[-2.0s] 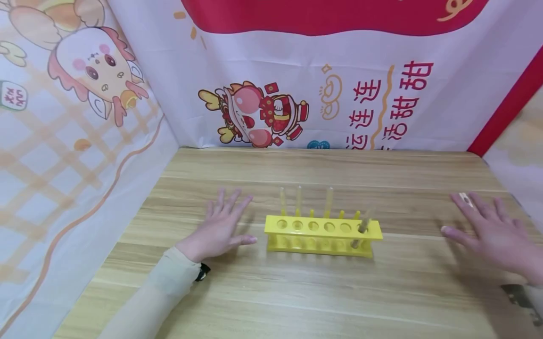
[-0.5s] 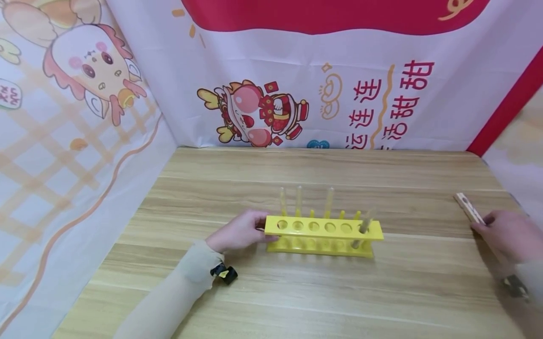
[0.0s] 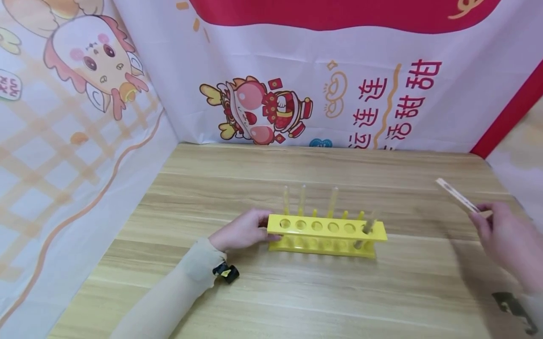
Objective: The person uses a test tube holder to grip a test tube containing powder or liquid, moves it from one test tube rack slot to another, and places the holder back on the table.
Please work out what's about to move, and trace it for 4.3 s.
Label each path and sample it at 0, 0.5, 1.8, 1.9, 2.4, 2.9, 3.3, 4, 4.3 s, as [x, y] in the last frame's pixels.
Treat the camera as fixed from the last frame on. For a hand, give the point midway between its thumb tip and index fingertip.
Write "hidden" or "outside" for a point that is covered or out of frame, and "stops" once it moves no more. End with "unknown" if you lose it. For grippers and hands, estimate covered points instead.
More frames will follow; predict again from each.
wooden test tube holder: [465, 202] [439, 201] [412, 211] [410, 212] [405, 214] [399, 219] [394, 226] [391, 229] [390, 229]
right hand: [469, 212] [442, 211] [422, 217] [421, 216] [415, 218] [409, 223] [404, 230] [401, 232] [399, 234]

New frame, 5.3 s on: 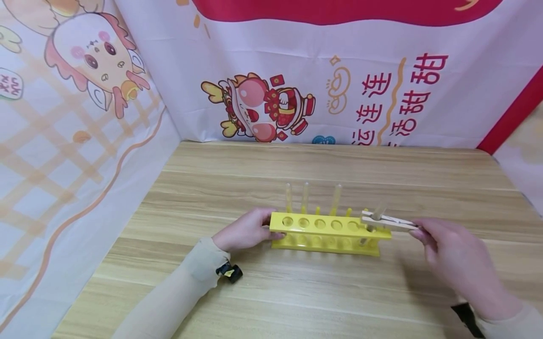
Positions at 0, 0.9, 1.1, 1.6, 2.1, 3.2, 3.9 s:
wooden test tube holder: [398, 223] [424, 201] [427, 196] [427, 188] [422, 189] [402, 193] [395, 198]
test tube with brown powder: [375, 219] [389, 201] [392, 197] [391, 191] [387, 191] [372, 195] [366, 200]
right hand: [407, 225] [435, 212] [439, 205] [439, 195] [434, 197] [414, 199] [406, 204]

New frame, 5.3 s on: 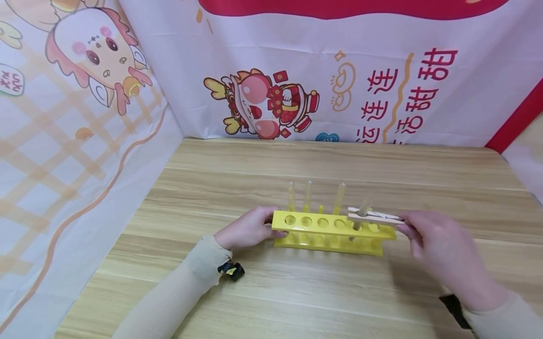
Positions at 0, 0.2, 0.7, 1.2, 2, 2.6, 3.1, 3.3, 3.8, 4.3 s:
wooden test tube holder: [384, 218] [384, 220] [382, 222] [382, 222] [386, 219] [394, 209] [408, 198] [416, 194] [448, 178] [469, 179]
right hand: [393, 222] [392, 223] [391, 224] [391, 223] [396, 221] [405, 212] [421, 201] [427, 196] [452, 184] [471, 190]

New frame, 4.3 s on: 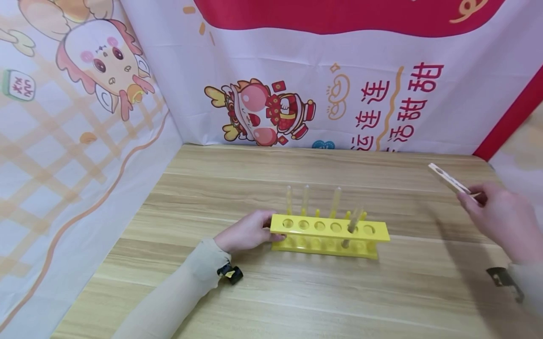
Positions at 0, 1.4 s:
wooden test tube holder: [456, 184] [443, 196]
right hand: [458, 194] [441, 211]

